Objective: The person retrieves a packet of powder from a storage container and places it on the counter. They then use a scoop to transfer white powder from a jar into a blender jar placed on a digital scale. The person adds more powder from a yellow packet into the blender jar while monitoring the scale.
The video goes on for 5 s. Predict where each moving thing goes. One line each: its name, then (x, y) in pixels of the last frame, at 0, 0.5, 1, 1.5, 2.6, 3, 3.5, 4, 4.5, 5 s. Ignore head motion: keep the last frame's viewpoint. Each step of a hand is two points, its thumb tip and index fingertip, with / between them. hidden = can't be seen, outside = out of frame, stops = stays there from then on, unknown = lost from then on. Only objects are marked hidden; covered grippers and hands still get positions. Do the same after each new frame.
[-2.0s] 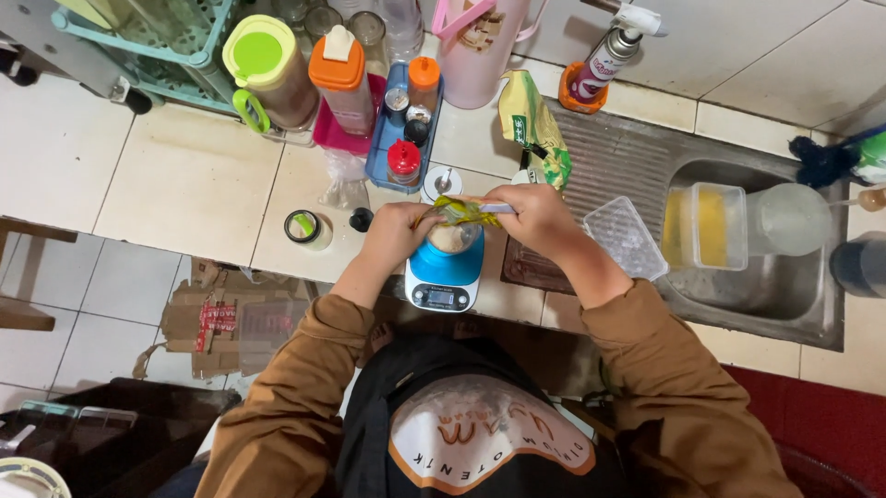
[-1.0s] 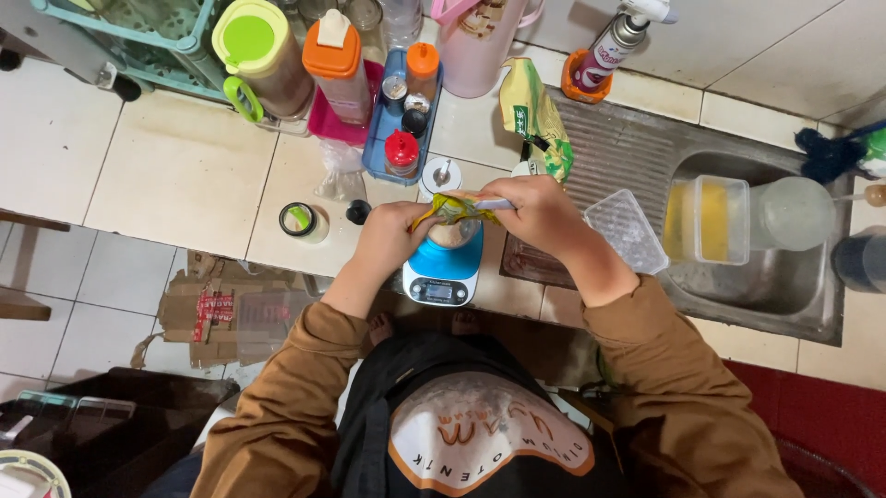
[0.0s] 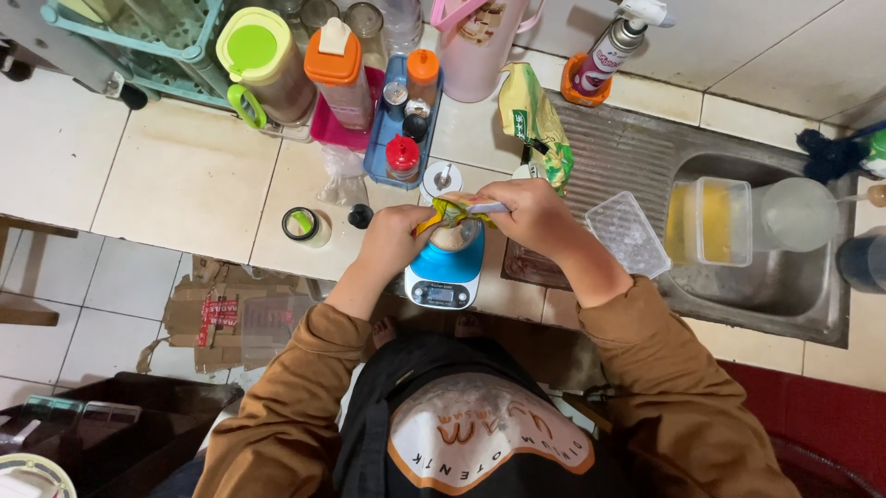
right hand: (483, 198)/(474, 203) (498, 195)/(482, 198) (490, 201)/(475, 203) (485, 206)/(474, 210) (492, 204)/(478, 205) (491, 209)/(477, 211) (496, 231)/(496, 193) (502, 219)/(503, 203) stops

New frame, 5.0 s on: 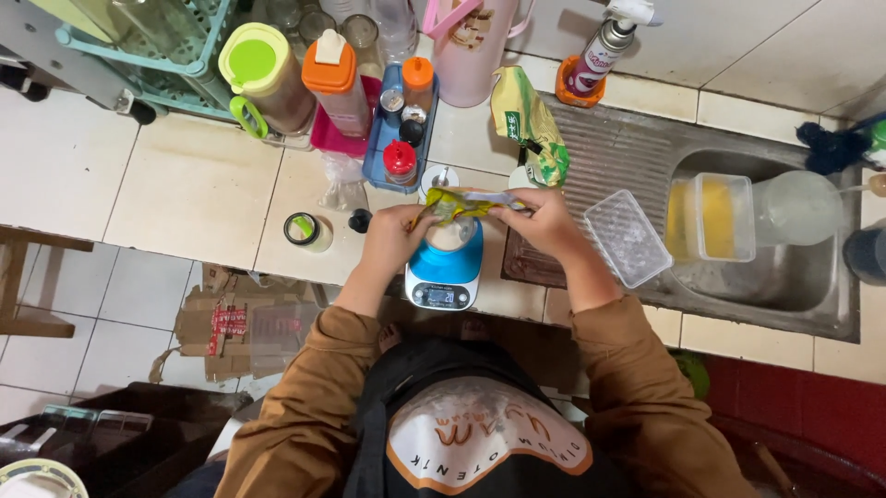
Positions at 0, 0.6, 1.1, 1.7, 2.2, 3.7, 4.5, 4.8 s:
yellow powder packet: (464, 205) (461, 206) (462, 202) (464, 207) (511, 200) (567, 269) (568, 274) (566, 311)
left hand: (432, 218)/(429, 221) (431, 218)/(430, 217) (431, 218)/(429, 219) (432, 219)/(429, 219) (417, 205)/(404, 178) (556, 263)/(562, 255) (582, 272)/(571, 252) (561, 294)/(558, 290)
right hand: (495, 214)/(497, 199) (495, 210)/(496, 198) (495, 210)/(495, 198) (496, 214)/(497, 203) (523, 228)/(519, 229) (590, 245)/(578, 239) (589, 247)/(580, 236) (585, 272)/(566, 261)

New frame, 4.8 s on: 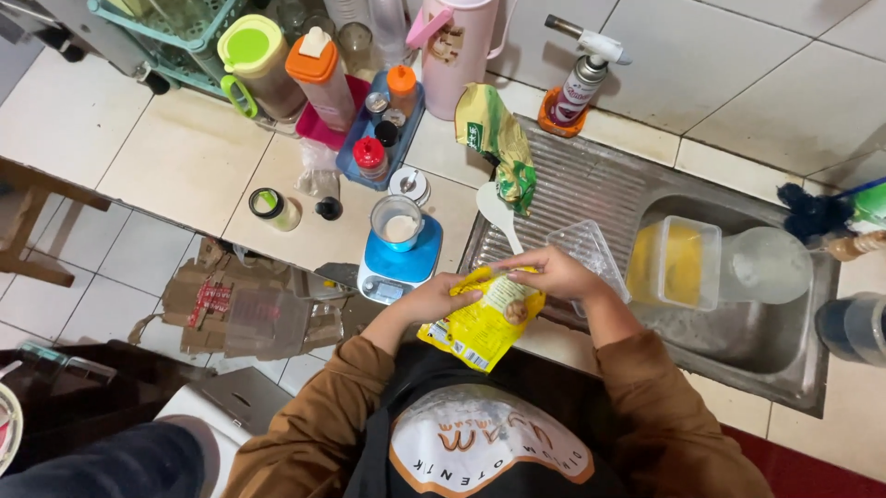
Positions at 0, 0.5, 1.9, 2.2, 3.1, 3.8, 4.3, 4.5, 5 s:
yellow powder packet: (485, 317) (476, 345) (438, 321) (441, 321) (470, 298) (446, 272) (357, 255) (330, 242) (239, 229)
left hand: (481, 299)/(485, 297) (478, 304)/(485, 310) (434, 323)/(434, 300) (436, 324)/(437, 301) (461, 301)/(469, 279) (438, 280)/(439, 270) (341, 254)/(335, 247) (318, 251)/(307, 243) (244, 241)/(234, 202)
right hand: (507, 281)/(492, 268) (494, 326)/(490, 316) (478, 275)/(480, 271) (474, 276)/(472, 264) (506, 267)/(509, 252) (452, 297)/(448, 253) (377, 278)/(386, 281) (387, 223)/(373, 233) (268, 224)/(274, 199)

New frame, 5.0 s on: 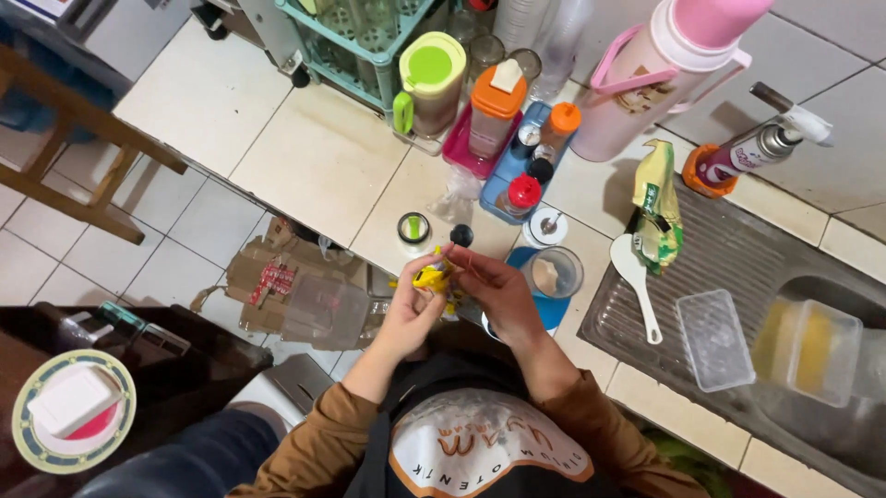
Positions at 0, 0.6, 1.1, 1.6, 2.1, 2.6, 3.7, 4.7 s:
yellow powder packet: (432, 278) (392, 261) (405, 292) (372, 235) (381, 191) stops
small black jar cap: (461, 235) (461, 235) (461, 235) (459, 236) (414, 232) (408, 233) (414, 229) (414, 229)
left hand: (438, 293)/(431, 250) (391, 275)/(385, 255) (403, 312)/(394, 286) (379, 245)/(375, 227) (417, 256)/(414, 211) (419, 252)/(415, 212) (856, 118)/outside (490, 226)/(487, 204)
right hand: (458, 275)/(462, 247) (377, 274)/(383, 240) (393, 291)/(398, 278) (454, 245)/(457, 225) (413, 233)/(414, 213) (411, 239)/(410, 216) outside (570, 200)/(568, 184)

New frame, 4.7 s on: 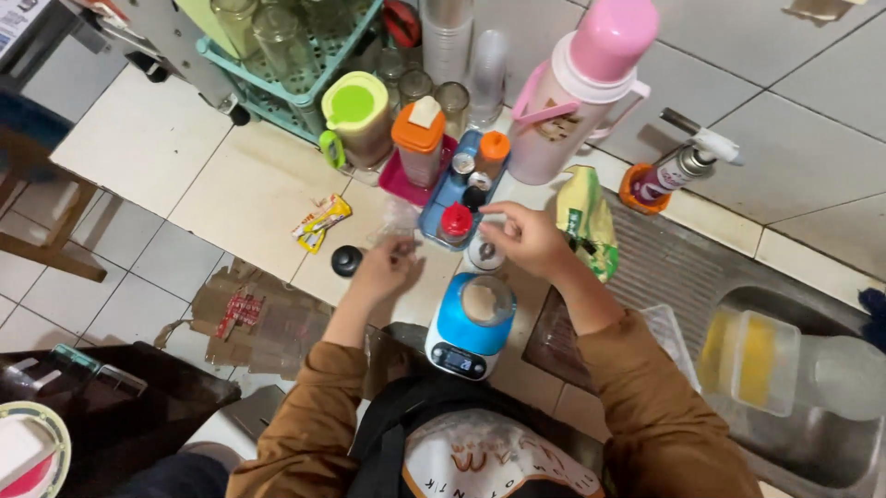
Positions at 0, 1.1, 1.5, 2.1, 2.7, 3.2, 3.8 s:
clear plastic bag of powder: (399, 228) (420, 241) (419, 313) (444, 392) (449, 364) (518, 328) (542, 306)
left hand: (417, 257)/(416, 235) (401, 237)/(401, 234) (397, 315)/(399, 308) (434, 443)/(424, 375) (468, 401)/(456, 375) (506, 374)/(485, 310) (451, 398)/(474, 369)
right hand: (485, 230)/(485, 214) (426, 244)/(431, 223) (437, 303)/(435, 307) (455, 370)/(456, 377) (494, 385)/(491, 352) (551, 344)/(525, 320) (559, 314)/(549, 301)

